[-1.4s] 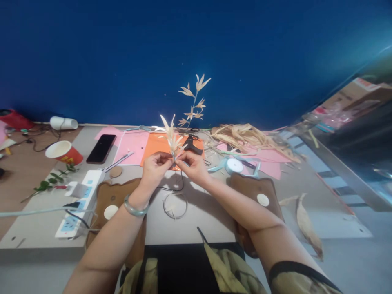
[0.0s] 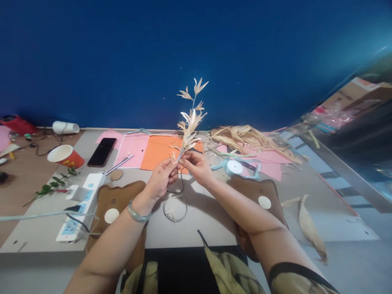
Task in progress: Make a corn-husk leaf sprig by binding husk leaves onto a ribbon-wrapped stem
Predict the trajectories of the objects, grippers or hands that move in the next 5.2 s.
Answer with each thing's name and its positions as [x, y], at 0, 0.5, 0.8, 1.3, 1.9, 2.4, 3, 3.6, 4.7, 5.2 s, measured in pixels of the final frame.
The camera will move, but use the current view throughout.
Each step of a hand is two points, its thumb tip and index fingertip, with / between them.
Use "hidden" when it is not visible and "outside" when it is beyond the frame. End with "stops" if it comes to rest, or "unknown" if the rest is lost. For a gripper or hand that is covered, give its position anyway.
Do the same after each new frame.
corn-husk leaf sprig with ribbon-wrapped stem: [187, 138] [197, 147] [198, 146] [189, 145] [178, 142] [169, 146] [167, 147] [167, 147] [164, 148] [178, 143]
left hand: [178, 159]/[178, 168] [176, 163]/[176, 168] [176, 166]/[177, 168] [179, 163]/[181, 169] [179, 164]/[177, 172] [177, 163]/[175, 166] [177, 161]/[170, 165] [178, 161]/[170, 164] [176, 161]/[168, 163] [178, 164]/[182, 164]
right hand: [179, 160]/[181, 161] [178, 163]/[180, 163] [178, 162]/[181, 165] [181, 168]/[183, 169] [178, 165]/[182, 167] [177, 168]/[177, 169] [174, 170]/[176, 168] [173, 169]/[177, 170] [172, 169]/[176, 171] [178, 167]/[181, 170]

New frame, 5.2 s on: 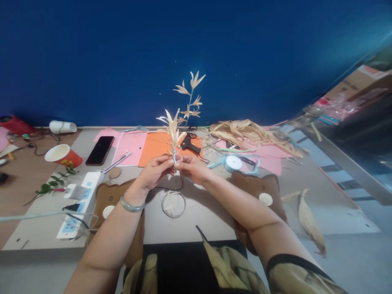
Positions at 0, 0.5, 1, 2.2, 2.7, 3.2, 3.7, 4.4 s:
corn-husk leaf sprig with ribbon-wrapped stem: [174, 140] [174, 140] [165, 143] [161, 142] [169, 141] [170, 143] [164, 143] [171, 138]
left hand: [175, 161]/[179, 160] [175, 160]/[172, 165] [174, 159]/[170, 163] [175, 159]/[170, 161] [177, 161]/[171, 163] [176, 161]/[169, 164] [174, 159]/[169, 164] [176, 160]/[177, 161]

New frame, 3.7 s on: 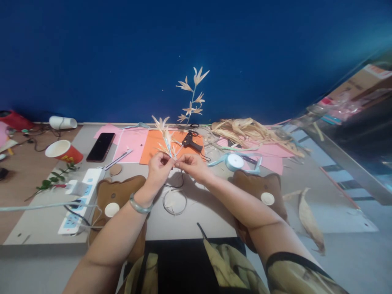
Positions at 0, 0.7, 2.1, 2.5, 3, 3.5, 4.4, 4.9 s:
corn-husk leaf sprig with ribbon-wrapped stem: [167, 140] [173, 135] [174, 133] [170, 133] [175, 133] [169, 135] [162, 138] [174, 134]
left hand: [176, 157]/[171, 161] [178, 157]/[180, 159] [181, 158]/[184, 156] [178, 157]/[177, 159] [176, 155]/[173, 160] stops

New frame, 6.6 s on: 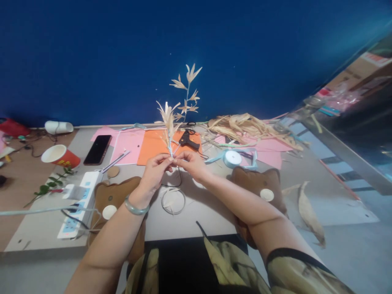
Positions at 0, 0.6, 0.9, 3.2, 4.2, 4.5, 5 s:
corn-husk leaf sprig with ribbon-wrapped stem: [169, 132] [169, 133] [169, 133] [165, 129] [169, 133] [158, 140] [157, 141]
light blue ribbon strip: [213, 159] [213, 159] [214, 159] [190, 168] [213, 157] stops
left hand: [175, 158]/[174, 158] [172, 156]/[170, 158] [172, 156]/[170, 159] [169, 155]/[167, 154] [173, 157]/[172, 158] [174, 158]/[170, 161] [174, 159]/[168, 163]
right hand: [172, 160]/[176, 161] [174, 155]/[179, 165] [174, 159]/[176, 163] [235, 210]/[228, 214] [171, 159]/[176, 162] [171, 161]/[175, 164] [171, 163]/[174, 165]

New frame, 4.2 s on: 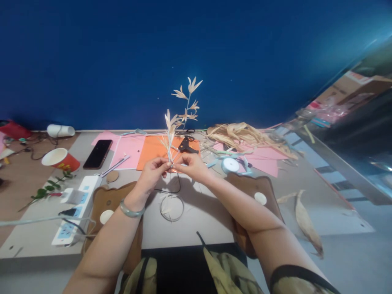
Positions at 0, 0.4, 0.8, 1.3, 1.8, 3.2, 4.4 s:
corn-husk leaf sprig with ribbon-wrapped stem: [170, 140] [159, 146] [158, 147] [158, 144] [156, 142] [166, 143] [161, 143]
light blue ribbon strip: [211, 164] [210, 166] [209, 166] [210, 166] [210, 167] [209, 166] [176, 166]

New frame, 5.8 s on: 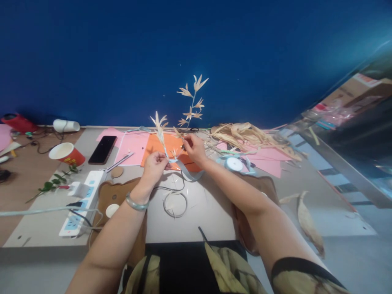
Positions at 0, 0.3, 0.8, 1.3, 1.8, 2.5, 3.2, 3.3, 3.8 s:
corn-husk leaf sprig with ribbon-wrapped stem: [162, 139] [162, 138] [163, 138] [168, 139] [169, 138] [171, 137] [176, 139] [176, 139] [173, 142]
light blue ribbon strip: [186, 172] [186, 172] [212, 167] [212, 167] [212, 167] [198, 178] stops
small corn-husk leaf cluster: [178, 133] [179, 139] [174, 153] [176, 153] [177, 154] [179, 154] [179, 155] [179, 155] [176, 157]
left hand: [170, 158]/[167, 157] [171, 158]/[167, 157] [173, 158]/[169, 157] [177, 161]/[172, 159] [178, 161]/[174, 161] [179, 161]/[176, 162] [181, 163]/[177, 165] [181, 162]/[176, 165] [179, 161]/[173, 163]
right hand: [184, 140]/[183, 141] [183, 144]/[183, 144] [172, 161]/[176, 165] [172, 164]/[177, 167] [173, 164]/[178, 167] [175, 167]/[179, 162] [175, 168]/[180, 166] [175, 168]/[179, 166] [176, 167]/[179, 170]

